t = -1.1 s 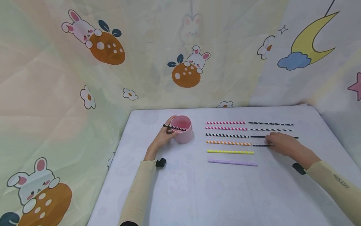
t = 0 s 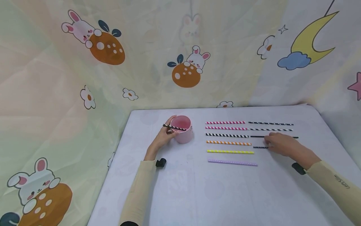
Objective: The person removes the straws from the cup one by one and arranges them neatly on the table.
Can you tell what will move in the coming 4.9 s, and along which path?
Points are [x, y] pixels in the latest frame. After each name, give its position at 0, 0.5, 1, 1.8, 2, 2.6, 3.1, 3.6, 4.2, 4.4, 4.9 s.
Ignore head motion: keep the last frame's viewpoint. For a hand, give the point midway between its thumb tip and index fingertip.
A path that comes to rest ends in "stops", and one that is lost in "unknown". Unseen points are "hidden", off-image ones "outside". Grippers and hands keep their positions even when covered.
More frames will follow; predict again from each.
right hand: [270, 148] [271, 147] [270, 146] [263, 141] [259, 137] [243, 126] [223, 118] [205, 119] [183, 124] [180, 127] [176, 129]

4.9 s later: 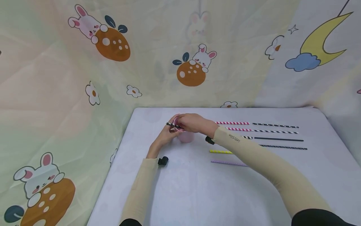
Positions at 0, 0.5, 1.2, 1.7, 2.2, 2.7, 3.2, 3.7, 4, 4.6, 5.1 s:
black and white striped straw: [178, 127] [178, 128] [179, 127] [177, 124] [178, 119] [187, 113] [203, 112] [224, 124] [236, 129] [262, 143] [277, 153]
right hand: [180, 128] [180, 128] [180, 127] [179, 125] [179, 121] [186, 114] [200, 114] [222, 124] [234, 129] [261, 146] [276, 154]

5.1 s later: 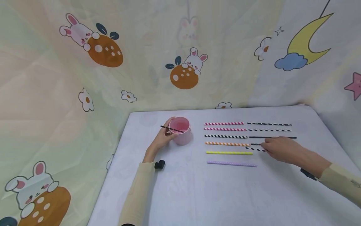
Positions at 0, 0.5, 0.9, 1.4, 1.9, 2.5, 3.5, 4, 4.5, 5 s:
black and white striped straw: [270, 151] [278, 155] [278, 154] [278, 154] [278, 154] [274, 156] stops
right hand: [269, 152] [280, 157] [279, 156] [280, 156] [279, 154] [270, 145] [225, 134] [210, 132] [191, 129] [176, 129]

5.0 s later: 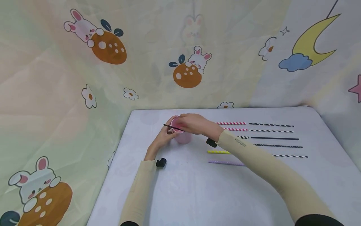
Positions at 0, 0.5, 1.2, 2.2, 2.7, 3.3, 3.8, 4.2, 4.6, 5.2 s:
black straw with small white dots: [174, 127] [175, 129] [176, 129] [178, 122] [186, 120] [202, 126] [222, 131] [236, 136] [251, 143] [270, 156]
right hand: [179, 128] [177, 130] [177, 130] [175, 124] [180, 123] [196, 128] [218, 134] [233, 139] [247, 147] [267, 159]

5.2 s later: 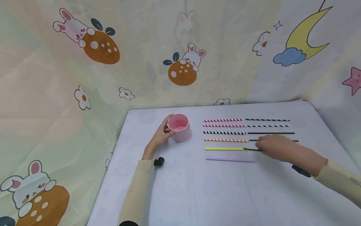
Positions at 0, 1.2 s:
black straw with small white dots: [267, 151] [282, 162]
right hand: [264, 154] [281, 163]

